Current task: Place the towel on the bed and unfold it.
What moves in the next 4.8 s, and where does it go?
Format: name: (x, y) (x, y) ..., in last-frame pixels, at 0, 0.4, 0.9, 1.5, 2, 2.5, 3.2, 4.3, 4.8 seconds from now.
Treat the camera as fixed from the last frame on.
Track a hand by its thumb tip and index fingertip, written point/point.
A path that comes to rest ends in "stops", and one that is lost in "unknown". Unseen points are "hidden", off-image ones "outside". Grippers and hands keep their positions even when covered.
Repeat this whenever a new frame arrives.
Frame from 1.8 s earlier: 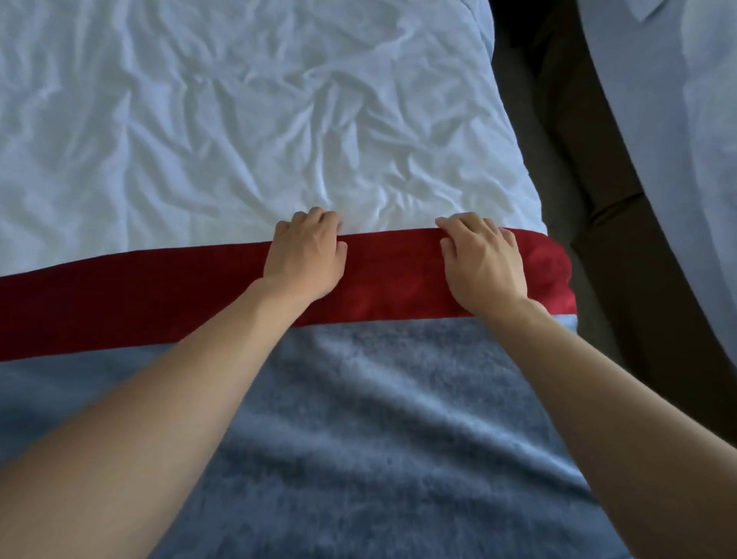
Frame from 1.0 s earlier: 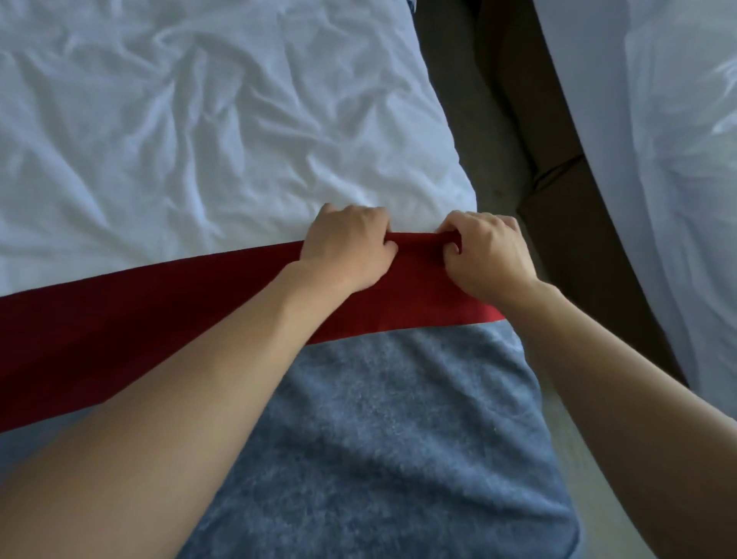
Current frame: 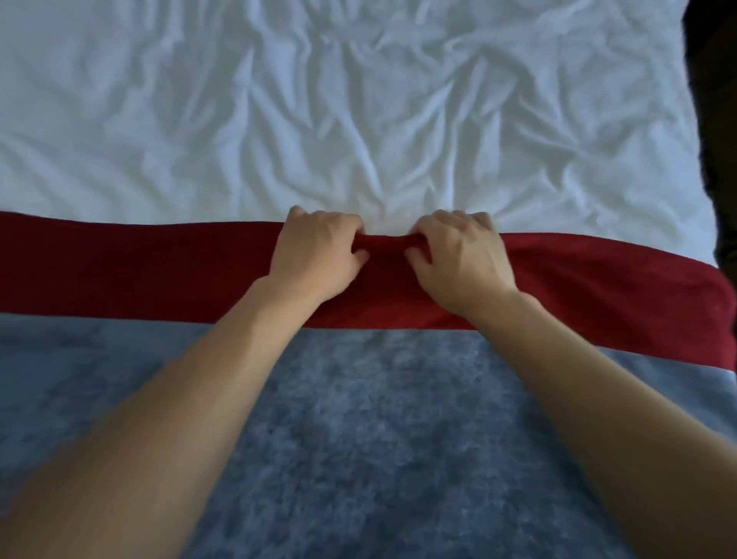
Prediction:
blue towel with red stripe: (334, 398) (234, 371) (201, 344) (111, 340) outside outside outside (225, 380) (230, 386)
left hand: (371, 245)/(357, 240) (265, 199)/(262, 193) (198, 171)/(196, 170) (72, 186)/(70, 183) outside outside outside (242, 344)/(234, 293) (263, 344)/(259, 289)
right hand: (418, 247)/(421, 241) (321, 206)/(326, 206) (267, 187)/(272, 185) (115, 178)/(129, 183) (1, 177)/(18, 178) outside outside (260, 344)/(281, 295) (282, 347)/(290, 297)

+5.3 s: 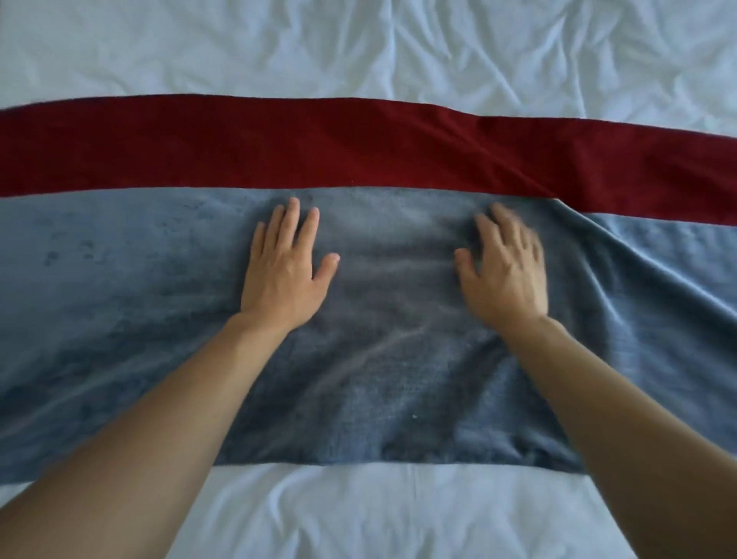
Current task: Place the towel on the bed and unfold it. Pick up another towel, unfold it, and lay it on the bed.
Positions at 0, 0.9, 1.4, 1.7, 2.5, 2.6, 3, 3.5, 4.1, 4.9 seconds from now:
blue towel with red stripe: (386, 282) (396, 311) stops

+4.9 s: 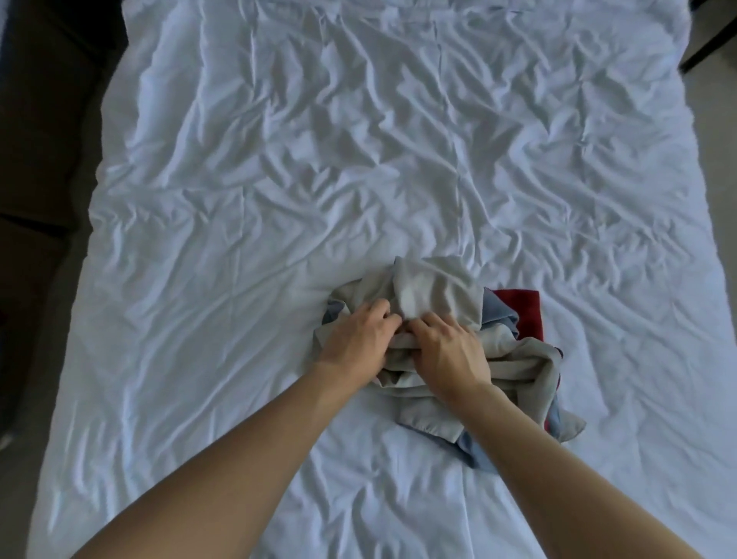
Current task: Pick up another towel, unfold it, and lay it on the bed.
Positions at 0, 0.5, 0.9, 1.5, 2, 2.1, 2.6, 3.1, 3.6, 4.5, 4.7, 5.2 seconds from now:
blue towel with red stripe: (449, 352) (427, 350) (419, 359) (418, 372) (423, 375) (426, 373) (406, 367) (393, 359) (400, 365) (395, 361) (400, 359) (411, 370)
left hand: (380, 334)/(390, 330) (321, 307)/(329, 310) (318, 265)/(324, 264) (371, 306)/(369, 311) (380, 321)/(368, 290) (355, 321)/(362, 297) (326, 272)/(343, 271) (307, 271)/(310, 267) (363, 273)/(370, 256) (423, 258)/(435, 249) (418, 247)/(424, 252) (492, 301)/(495, 304)
right hand: (420, 347)/(414, 339) (369, 320)/(382, 308) (335, 334)/(333, 335) (425, 285)/(441, 290) (313, 326)/(313, 322) (315, 338)/(312, 341) (422, 298)/(411, 294) (359, 269)/(353, 266) (402, 283)/(395, 266) (440, 266)/(436, 267) (462, 292)/(463, 290) (525, 344)/(522, 343)

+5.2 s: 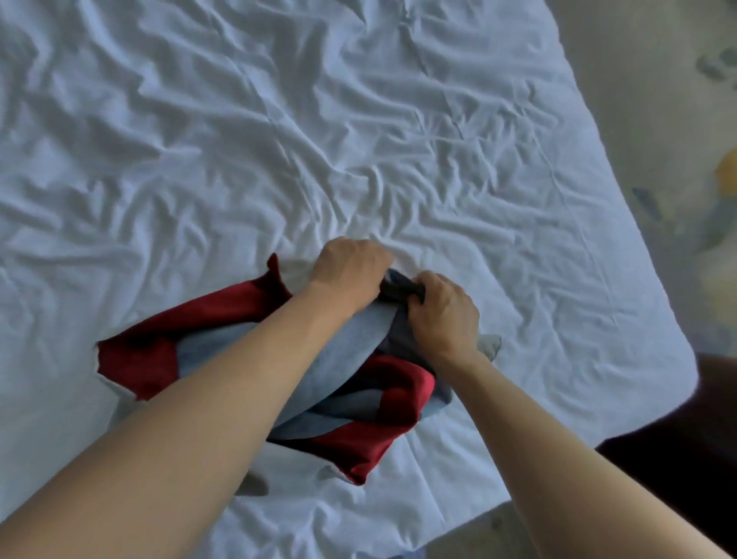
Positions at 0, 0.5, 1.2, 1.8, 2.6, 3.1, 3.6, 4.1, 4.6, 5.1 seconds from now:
blue towel with red stripe: (317, 375) (201, 378) outside outside (10, 501) (52, 472) (63, 469) (128, 418) (213, 395) (279, 389)
left hand: (369, 264)/(375, 265) outside outside outside outside outside (141, 446)/(132, 420) (236, 322)/(233, 295) (363, 311)/(365, 294) (413, 312)/(418, 303)
right hand: (420, 296)/(417, 295) (132, 250)/(119, 253) outside outside outside outside (172, 406)/(158, 381) (325, 301)/(340, 274) (412, 301)/(417, 307) (440, 329)/(430, 315)

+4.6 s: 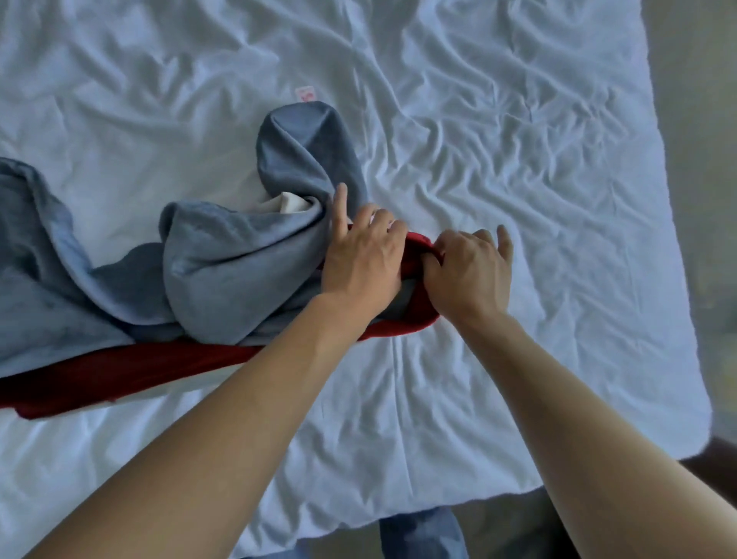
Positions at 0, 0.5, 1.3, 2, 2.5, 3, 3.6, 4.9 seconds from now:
blue towel with red stripe: (219, 282) (287, 290) (221, 284) (286, 249) (327, 253) (378, 245) (391, 251) (465, 275)
left hand: (389, 245)/(395, 232) (439, 262)/(445, 257) (313, 178)/(309, 146) (401, 164)/(411, 121) (483, 184)/(474, 185) (534, 176)/(531, 181) (532, 201)/(540, 200) (673, 300)/(668, 301)
right hand: (440, 252)/(442, 262) (461, 288)/(453, 274) (366, 203)/(377, 190) (509, 190)/(510, 173) (510, 203)/(497, 202) (582, 194)/(565, 204) (591, 226)/(577, 214) (694, 309)/(691, 306)

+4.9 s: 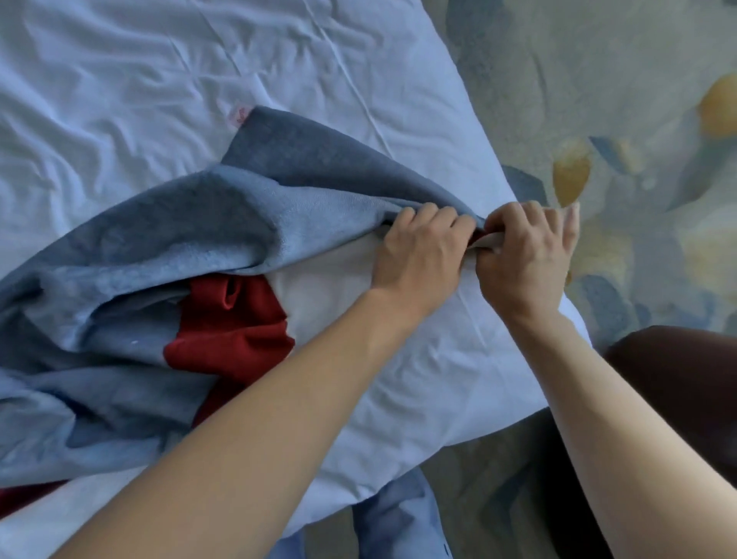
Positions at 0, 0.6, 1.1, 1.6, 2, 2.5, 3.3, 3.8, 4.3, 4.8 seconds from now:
blue towel with red stripe: (173, 300) (197, 282) (245, 272) (311, 252) (312, 203) (358, 230) (372, 236) (417, 202) (403, 206) (408, 220)
left hand: (457, 237)/(457, 237) (422, 237)/(437, 225) (501, 279)/(488, 276) (409, 139)/(415, 138) (506, 144)/(492, 153) (453, 88)/(455, 87) (495, 100)/(466, 74) (491, 67)/(474, 61) (471, 82)/(477, 59) (427, 187)/(436, 157)
right hand: (496, 236)/(494, 232) (541, 246)/(531, 228) (549, 277)/(528, 262) (522, 199)/(518, 193) (547, 194)/(538, 172) (529, 172)/(530, 162) (543, 151)/(540, 152) (540, 154)/(537, 161) (536, 159)/(540, 154) (461, 224)/(470, 208)

